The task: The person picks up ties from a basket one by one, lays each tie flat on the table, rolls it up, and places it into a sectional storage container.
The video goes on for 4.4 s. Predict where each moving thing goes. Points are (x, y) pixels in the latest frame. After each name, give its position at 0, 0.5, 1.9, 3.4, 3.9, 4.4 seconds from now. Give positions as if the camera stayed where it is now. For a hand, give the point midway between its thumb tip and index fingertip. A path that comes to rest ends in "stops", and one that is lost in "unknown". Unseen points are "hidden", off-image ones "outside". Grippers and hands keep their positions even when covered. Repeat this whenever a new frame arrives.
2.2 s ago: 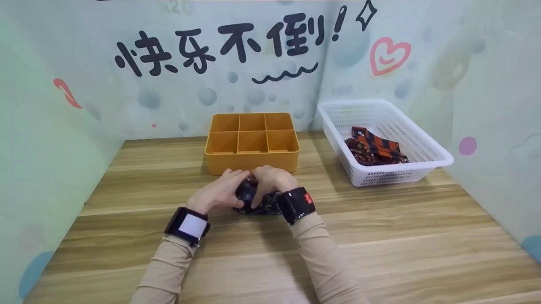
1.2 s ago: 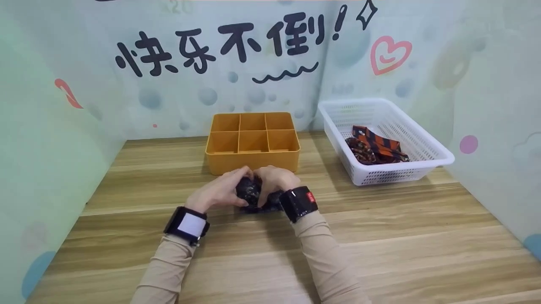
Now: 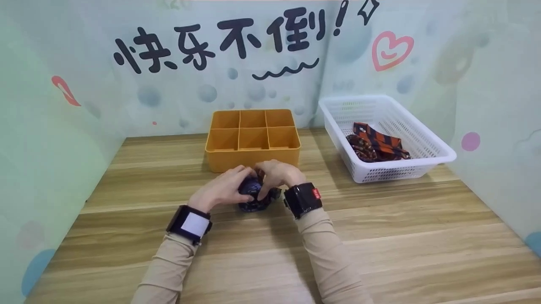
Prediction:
dark navy patterned tie: (252, 191) (252, 192) (240, 187) (236, 136) (223, 137) (222, 148)
left hand: (251, 182) (252, 180) (239, 179) (218, 154) (215, 151) (216, 148)
right hand: (256, 182) (255, 181) (235, 179) (236, 128) (223, 127) (221, 140)

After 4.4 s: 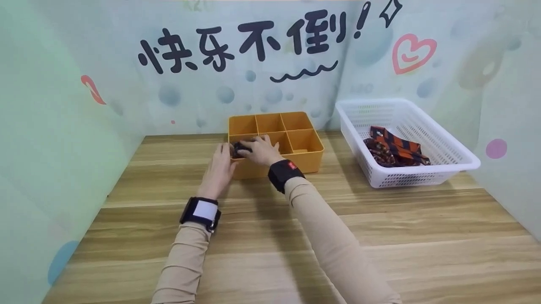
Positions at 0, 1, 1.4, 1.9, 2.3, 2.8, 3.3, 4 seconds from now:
multicolored plaid tie: (380, 153) (380, 153) (380, 153) (379, 151) (381, 144) (397, 124) (383, 91) (328, 116)
left hand: (234, 148) (234, 151) (235, 150) (236, 150) (235, 151) (240, 149) (286, 141) (325, 136)
right hand: (238, 141) (361, 121) (386, 147) (383, 152) (393, 140) (423, 103) (407, 57) (353, 73)

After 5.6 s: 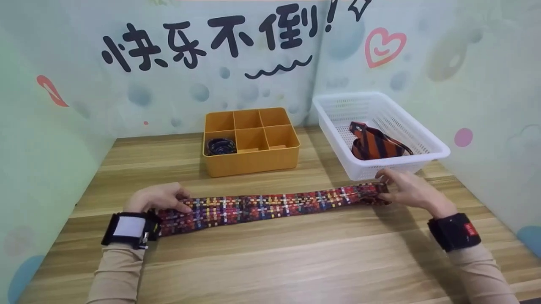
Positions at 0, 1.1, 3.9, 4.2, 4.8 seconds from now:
multicolored plaid tie: (266, 206) (284, 209) (288, 206) (304, 205) (283, 207)
left hand: (190, 204) (175, 206) (181, 186) (293, 195) (378, 200)
right hand: (377, 183) (423, 178) (428, 182) (426, 187) (427, 189)

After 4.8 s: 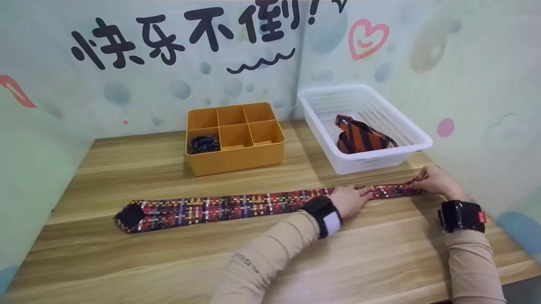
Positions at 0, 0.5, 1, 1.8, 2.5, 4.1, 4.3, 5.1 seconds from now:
left hand: (364, 193) (261, 206) (202, 205) (143, 206) (149, 211) stops

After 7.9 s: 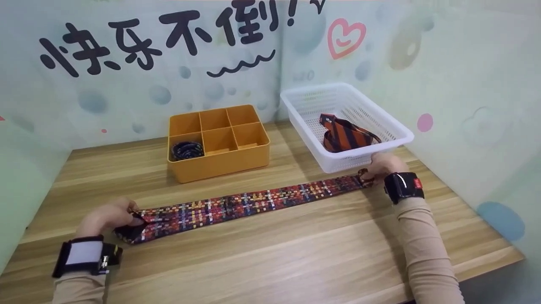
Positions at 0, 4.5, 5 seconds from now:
multicolored plaid tie: (249, 203) (237, 206) (236, 206)
left hand: (138, 214) (345, 183) (342, 179)
right hand: (365, 170) (350, 176) (349, 177)

